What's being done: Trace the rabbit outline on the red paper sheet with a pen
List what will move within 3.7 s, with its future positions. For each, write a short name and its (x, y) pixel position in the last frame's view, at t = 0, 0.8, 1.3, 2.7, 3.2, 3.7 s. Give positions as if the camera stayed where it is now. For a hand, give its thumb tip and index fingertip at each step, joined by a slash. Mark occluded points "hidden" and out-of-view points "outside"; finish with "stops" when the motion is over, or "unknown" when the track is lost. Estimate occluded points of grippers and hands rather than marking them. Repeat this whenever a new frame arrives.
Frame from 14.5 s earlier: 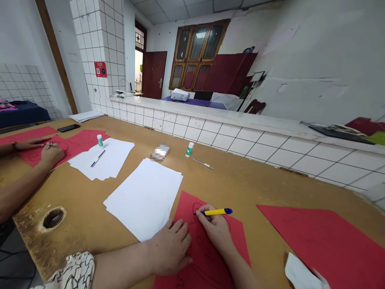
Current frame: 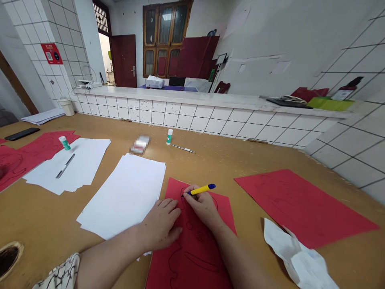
left hand: (178, 227)/(181, 217) (169, 204)/(178, 205) stops

